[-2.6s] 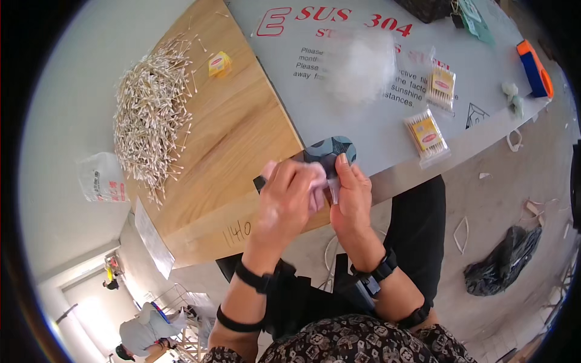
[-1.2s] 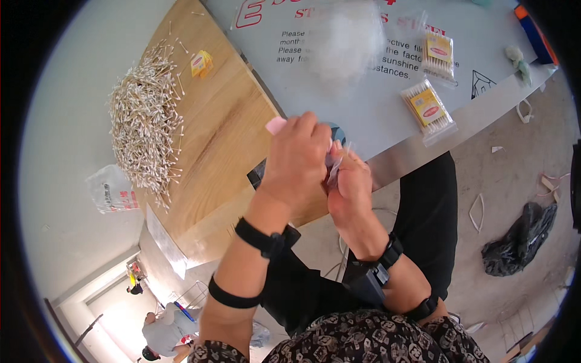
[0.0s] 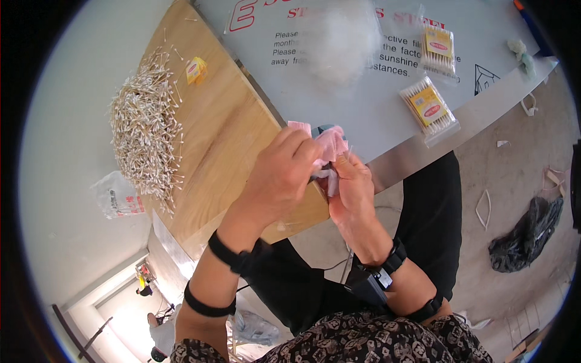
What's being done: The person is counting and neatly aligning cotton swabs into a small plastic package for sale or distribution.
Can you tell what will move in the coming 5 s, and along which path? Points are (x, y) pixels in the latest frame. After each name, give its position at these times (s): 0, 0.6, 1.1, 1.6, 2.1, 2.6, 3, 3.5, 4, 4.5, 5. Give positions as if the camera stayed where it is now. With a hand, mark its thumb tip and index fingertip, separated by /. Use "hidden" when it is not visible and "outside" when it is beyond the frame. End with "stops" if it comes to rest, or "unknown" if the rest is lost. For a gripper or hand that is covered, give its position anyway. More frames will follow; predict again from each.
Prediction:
pink cloth: (327, 143) (310, 151) (326, 151) (334, 95) (342, 107) (340, 136) (300, 159) (327, 145) (337, 97) (342, 154) (262, 153)
blue-grey patterned plastic strip: (323, 133) (327, 140) (335, 139) (307, 160) (307, 162) (320, 163) (317, 150) (297, 182) (299, 163) (291, 174) (281, 189)
left hand: (318, 159)/(315, 150) (310, 162)/(314, 139) (316, 150)/(317, 149) (326, 121)/(338, 101) (330, 115)/(337, 105) (332, 143)/(340, 128) (306, 173)/(303, 155) (318, 148)/(329, 133) (331, 123)/(329, 112) (333, 155)/(337, 146) (272, 169)/(267, 154)

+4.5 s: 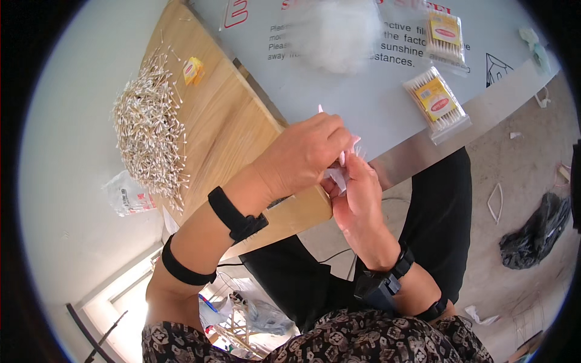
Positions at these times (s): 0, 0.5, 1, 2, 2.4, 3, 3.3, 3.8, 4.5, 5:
pink cloth: (345, 151) (259, 157) (287, 171) (336, 137) (309, 168) (251, 71) (234, 199) (260, 225) (256, 159) (325, 169)
small clear plastic bag: (339, 177) (334, 181) (336, 172) (332, 172) (333, 181) (333, 193) (333, 171) (331, 184) (326, 185) (331, 188)
blue-grey patterned plastic strip: (292, 175) (281, 190) (306, 153) (323, 162) (321, 145) (298, 164) (297, 163) (289, 163) (296, 168) (336, 141)
left hand: (335, 152)/(340, 143) (271, 169)/(265, 155) (284, 180)/(282, 167) (327, 148)/(329, 143) (310, 178)/(309, 168) (279, 63)/(275, 56) (253, 165)/(249, 152) (295, 187)/(281, 163) (299, 117)/(292, 111) (333, 138)/(322, 133)
right hand: (348, 146)/(332, 146) (338, 151)/(325, 134) (316, 180)/(314, 160) (320, 165)/(321, 175) (323, 163)/(329, 179) (326, 160)/(332, 178) (303, 171)/(322, 161) (313, 145)/(318, 160) (315, 145)/(324, 162) (324, 146)/(326, 163)

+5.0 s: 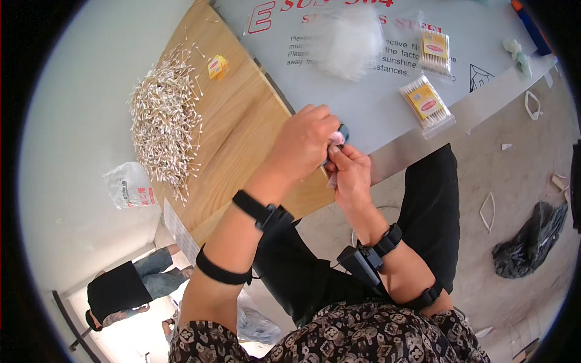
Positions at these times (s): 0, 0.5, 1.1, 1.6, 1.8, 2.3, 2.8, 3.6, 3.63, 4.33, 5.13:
pink cloth: (336, 138) (338, 147) (335, 9) hidden hidden hidden outside stops
small clear plastic bag: (332, 180) (331, 179) hidden hidden hidden (362, 148) (379, 149) (311, 202) (311, 201) (328, 229) (319, 205)
blue-grey patterned plastic strip: (340, 134) (344, 134) (307, 147) (292, 165) (310, 145) (291, 162) stops
left hand: (336, 135)/(327, 130) (330, 147)/(331, 139) (334, 14)/(327, 13) unknown
right hand: (328, 143)/(330, 157) (330, 147)/(328, 155) (308, 144)/(306, 149) (296, 161)/(310, 169) (315, 135)/(318, 156) (363, 111)/(350, 124) (394, 119)/(369, 108) (326, 199)/(331, 189) (328, 199)/(338, 191) (334, 241)/(323, 220) (327, 215)/(336, 218)

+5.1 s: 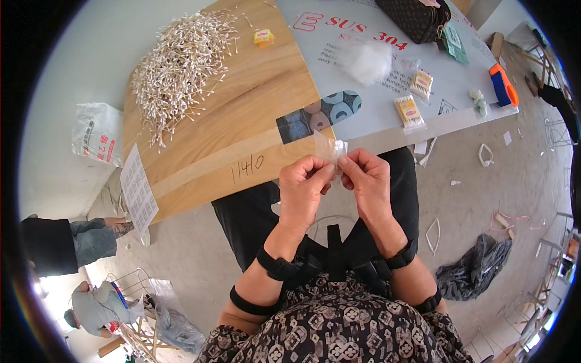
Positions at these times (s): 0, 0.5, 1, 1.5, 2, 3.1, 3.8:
small clear plastic bag: (331, 152) (339, 151) (365, 131) (377, 81) (373, 84) (340, 117) (341, 111)
left hand: (332, 168)/(332, 170) (338, 171)/(336, 173) (342, 131)/(347, 126) (358, 81)/(358, 77) (354, 88)/(355, 82) (321, 102)/(327, 96) (312, 107)/(313, 108)
right hand: (337, 161)/(341, 167) (342, 160)/(341, 168) (352, 149)/(358, 146) (371, 97)/(367, 103) (371, 101)/(369, 105) (336, 124)/(336, 128) (326, 127)/(329, 135)

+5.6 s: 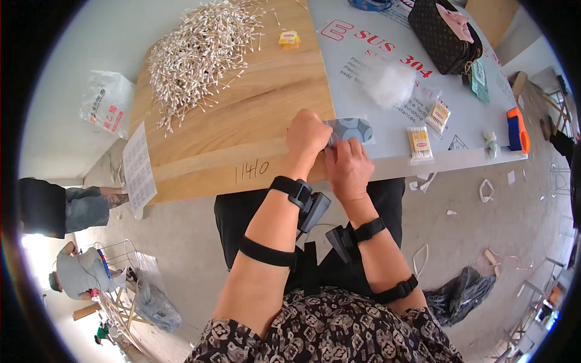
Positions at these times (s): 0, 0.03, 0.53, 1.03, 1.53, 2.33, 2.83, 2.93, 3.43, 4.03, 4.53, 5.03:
small clear plastic bag: (350, 131) (351, 131) (356, 128) (350, 130) (334, 131) (324, 121) (307, 121) (307, 121) (341, 125) (350, 130) (353, 133) (362, 131)
blue-grey patterned plastic strip: (338, 132) (338, 132) (338, 132) (335, 129) (327, 131) (316, 128) (307, 128) (307, 128) (328, 130) (331, 132) stops
left hand: (324, 130)/(317, 131) (324, 129)/(317, 131) (327, 127)/(321, 128) (320, 128)/(318, 129) (321, 138)/(318, 142) (318, 141)/(318, 145) (317, 144)/(315, 147) (316, 145)/(314, 148) (321, 141)/(318, 143) (323, 143)/(317, 142) (338, 170)/(330, 133) (333, 172)/(327, 134)
right hand: (329, 150)/(337, 151) (329, 150)/(337, 151) (333, 144)/(336, 142) (324, 153)/(331, 153) (334, 151)/(330, 157) (327, 139)/(326, 144) (322, 143)/(324, 151) (321, 142)/(323, 151) (337, 142)/(339, 146) (358, 129)/(358, 140) (377, 120)/(364, 128) (389, 126)/(370, 130)

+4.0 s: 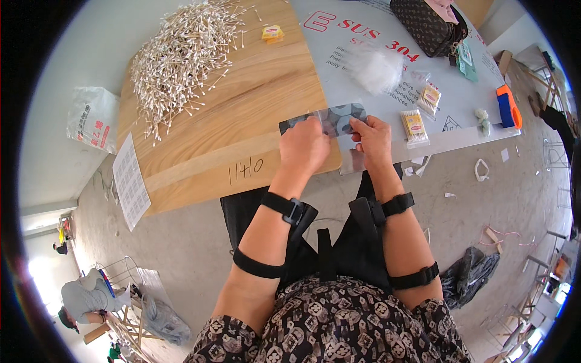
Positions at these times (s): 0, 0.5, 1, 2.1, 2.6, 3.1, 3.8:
small bunch of cotton swabs: hidden hidden hidden hidden hidden (224, 117) (241, 116)
left hand: (317, 134)/(311, 134) (335, 160)/(323, 123) (330, 163)/(320, 125) (257, 137)/(248, 117) (228, 114)/(213, 93) (215, 146)/(201, 126) (230, 144)/(214, 119)
right hand: (352, 118)/(352, 129) (370, 107)/(357, 116) (382, 111)/(363, 118) (355, 103)/(358, 95) (245, 112)/(247, 97) (223, 99)/(226, 85) (255, 117)/(249, 106)

